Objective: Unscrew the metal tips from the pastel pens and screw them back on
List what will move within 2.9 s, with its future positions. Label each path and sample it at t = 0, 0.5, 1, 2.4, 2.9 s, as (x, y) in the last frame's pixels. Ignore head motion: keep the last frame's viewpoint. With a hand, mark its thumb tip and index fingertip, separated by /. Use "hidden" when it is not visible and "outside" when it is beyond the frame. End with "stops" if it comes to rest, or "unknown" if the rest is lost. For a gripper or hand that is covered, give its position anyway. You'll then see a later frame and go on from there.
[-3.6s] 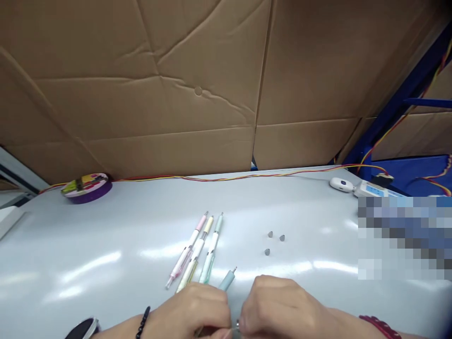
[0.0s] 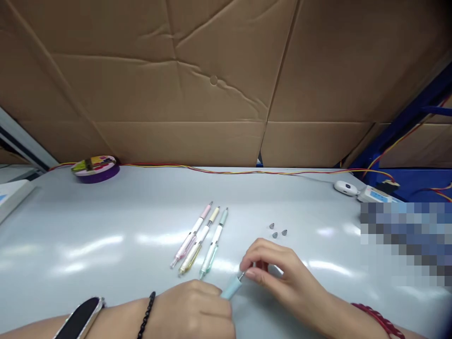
pastel blue pen: (227, 293) (229, 301) (243, 263) (240, 287) (239, 264)
left hand: outside outside outside/(255, 330) (229, 333)/outside (238, 324)/(237, 309)
right hand: (245, 269)/(241, 279) (240, 302)/(232, 291) (263, 234)/(257, 230) (262, 265)/(254, 265) (255, 257)/(244, 240)

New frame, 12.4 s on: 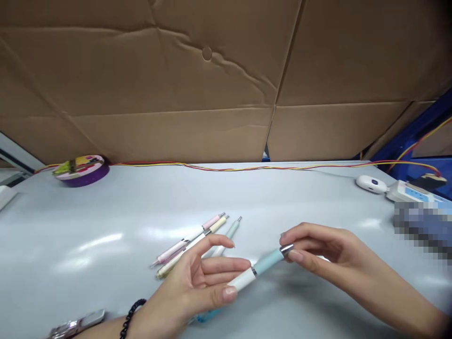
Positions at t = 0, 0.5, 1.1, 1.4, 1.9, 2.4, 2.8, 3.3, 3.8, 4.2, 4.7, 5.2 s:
pastel blue pen: (244, 280) (244, 283) (250, 299) (249, 303) (250, 306) (248, 299) (243, 299) (271, 274) (268, 269) (263, 284) (263, 294) (265, 302)
metal pen tip: (287, 250) (288, 254) (299, 274) (302, 281) (302, 284) (295, 275) (290, 275) (291, 246) (292, 219) (281, 227) (280, 231) (280, 236)
left hand: (241, 288)/(230, 248) (242, 293)/(232, 254) (250, 311)/(238, 285) (251, 316)/(237, 292) (250, 319)/(235, 303) (249, 311)/(232, 301) (236, 282)/(240, 272) outside/(268, 278) outside/(270, 308) outside/(276, 319) outside outside
right hand: (283, 251)/(277, 251) (283, 257)/(278, 257) (293, 286)/(288, 279) (291, 296)/(284, 283) (293, 294)/(293, 294) (291, 281)/(290, 286) (286, 273)/(301, 297) (289, 212)/(303, 245) (285, 222)/(267, 226) (268, 245)/(259, 252) (268, 257)/(261, 264) (269, 270)/(263, 279)

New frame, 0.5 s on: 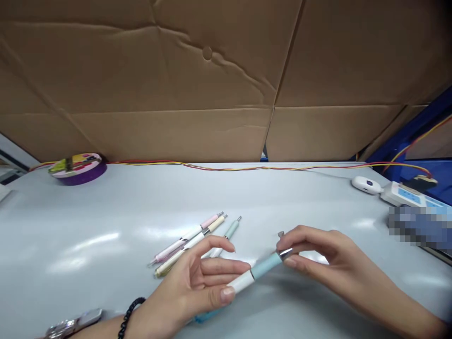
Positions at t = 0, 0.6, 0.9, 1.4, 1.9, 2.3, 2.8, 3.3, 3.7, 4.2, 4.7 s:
pastel blue pen: (243, 281) (248, 296) (248, 301) (248, 303) (247, 296) (241, 296) (269, 272) (267, 268) (261, 282) (261, 291) (263, 300)
metal pen tip: (286, 252) (296, 272) (299, 279) (299, 282) (293, 273) (287, 273) (289, 244) (290, 219) (279, 226) (278, 230) (278, 235)
left hand: (241, 290)/(231, 253) (249, 307)/(237, 283) (249, 313)/(235, 290) (249, 315)/(234, 300) (247, 308)/(231, 298) (235, 280)/(239, 270) outside/(266, 276) outside/(268, 305) outside/(273, 316) outside outside
right hand: (282, 255)/(276, 255) (291, 284)/(285, 277) (289, 293)/(282, 281) (291, 291)/(291, 292) (289, 279)/(287, 284) (284, 271)/(298, 295) (287, 212)/(301, 244) (283, 221)/(266, 225) (267, 244)/(258, 251) (266, 256)/(259, 262) (267, 268)/(262, 277)

